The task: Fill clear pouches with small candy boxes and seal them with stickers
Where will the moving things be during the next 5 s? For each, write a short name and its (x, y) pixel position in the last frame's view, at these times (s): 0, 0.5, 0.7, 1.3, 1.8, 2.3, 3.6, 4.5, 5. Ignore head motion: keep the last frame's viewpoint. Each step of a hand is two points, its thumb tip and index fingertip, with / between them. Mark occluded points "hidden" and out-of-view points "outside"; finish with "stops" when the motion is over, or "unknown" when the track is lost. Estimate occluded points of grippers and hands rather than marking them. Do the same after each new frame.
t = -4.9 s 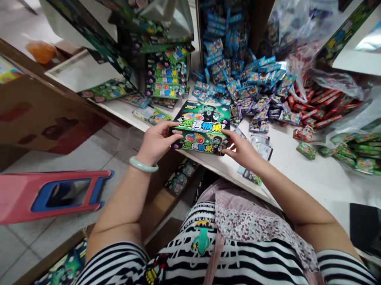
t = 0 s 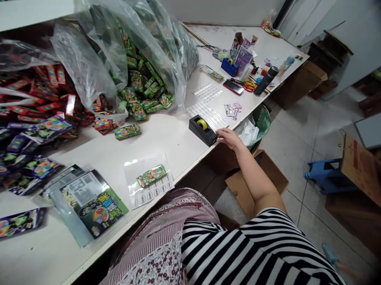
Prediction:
right hand: (214, 131)/(216, 134) (218, 141)/(221, 144) (226, 143)/(227, 145) unknown

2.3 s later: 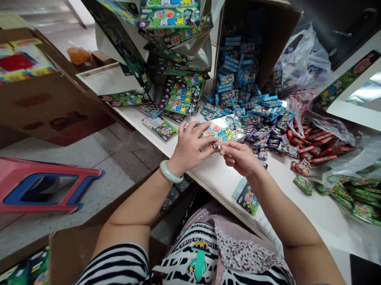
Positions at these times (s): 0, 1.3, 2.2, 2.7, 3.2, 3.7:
closed green candy display box: (220, 133) (214, 133) (216, 132) (219, 137) (230, 144) (214, 172)
left hand: (216, 147)/(217, 141) (217, 149)/(209, 135) (216, 147)/(213, 125) (219, 152)/(212, 122) (226, 164)/(220, 137) (180, 195)/(188, 176)
right hand: (221, 147)/(217, 145) (221, 136)/(222, 119) (222, 137)/(230, 131) (215, 158)/(220, 128) (246, 143)/(245, 126) (243, 179)/(232, 160)

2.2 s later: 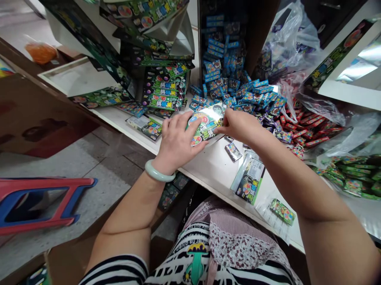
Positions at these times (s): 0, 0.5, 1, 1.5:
closed green candy display box: (207, 125) (210, 131) (223, 137) (209, 168)
left hand: (208, 142)/(202, 118) (212, 147)/(200, 115) (220, 159)/(211, 131) (175, 197)/(183, 175)
right hand: (214, 130)/(221, 123) (208, 154)/(210, 121) (239, 135)/(237, 116) (240, 172)/(226, 153)

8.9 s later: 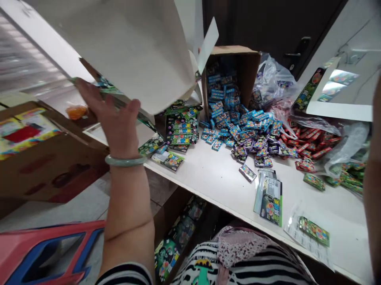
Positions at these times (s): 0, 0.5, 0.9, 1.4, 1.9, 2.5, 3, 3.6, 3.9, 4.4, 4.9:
open display box with white interior: (195, 130) (210, 160) (216, 162) (216, 166) (207, 158) (227, 162) stops
open green display box with loose flaps: (122, 105) (137, 116) (137, 116) (137, 116) hidden hidden hidden hidden hidden hidden hidden
clear pouch with green and black print: (271, 199) (271, 199) (271, 199) (271, 199) (271, 199) (270, 195) (274, 196) (284, 181) (281, 179) (284, 183) (277, 194)
left hand: (132, 102)/(78, 70) (196, 142)/(191, 135) (208, 137)/(202, 142) (212, 137)/(209, 140) (203, 130)/(196, 131) (268, 206)/(260, 183) (268, 195)/(263, 182) (271, 183)/(272, 175) (279, 180)/(272, 175) (282, 199)/(275, 191) (269, 179)/(261, 170)

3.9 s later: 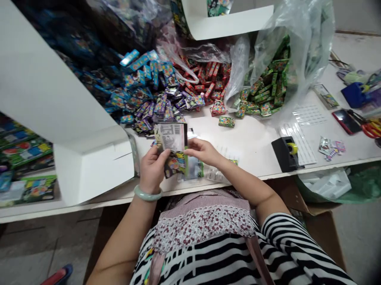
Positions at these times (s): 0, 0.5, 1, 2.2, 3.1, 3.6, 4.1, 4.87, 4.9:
clear pouch with green and black print: (171, 148) (183, 148) (179, 163) (177, 180) (178, 184) (181, 182) (183, 181) stops
left hand: (170, 150)/(169, 146) (182, 167)/(182, 159) (164, 154)/(161, 144) (167, 162)/(166, 161) (168, 170)/(169, 166) (171, 169)/(170, 165) (173, 171)/(167, 160) stops
right hand: (182, 152)/(184, 147) (186, 156)/(193, 153) (188, 171)/(191, 162) (181, 161)/(187, 158) (186, 164)/(185, 160) (188, 162)/(191, 160) (191, 164)/(193, 153) (192, 155)/(195, 156) (192, 154)/(195, 156)

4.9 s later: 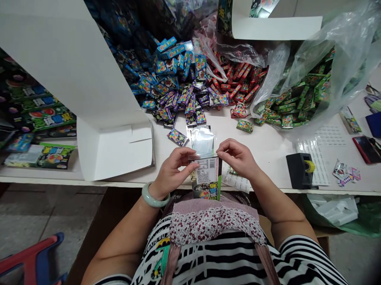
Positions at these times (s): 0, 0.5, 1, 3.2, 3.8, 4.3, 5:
clear pouch with green and black print: (207, 177) (198, 170) (208, 173) hidden (196, 153) (198, 157) (200, 155)
small green candy box: (245, 125) (245, 125) (245, 125) (248, 134) (241, 137) (223, 156) hidden
left hand: (199, 166)/(194, 155) (183, 152)/(179, 147) (195, 152)/(192, 149) unknown
right hand: (218, 153)/(219, 156) (247, 146)/(245, 144) (244, 154)/(242, 154) (243, 145)/(249, 134) (237, 146)/(238, 129) (222, 170)/(216, 151) (214, 167)/(213, 142)

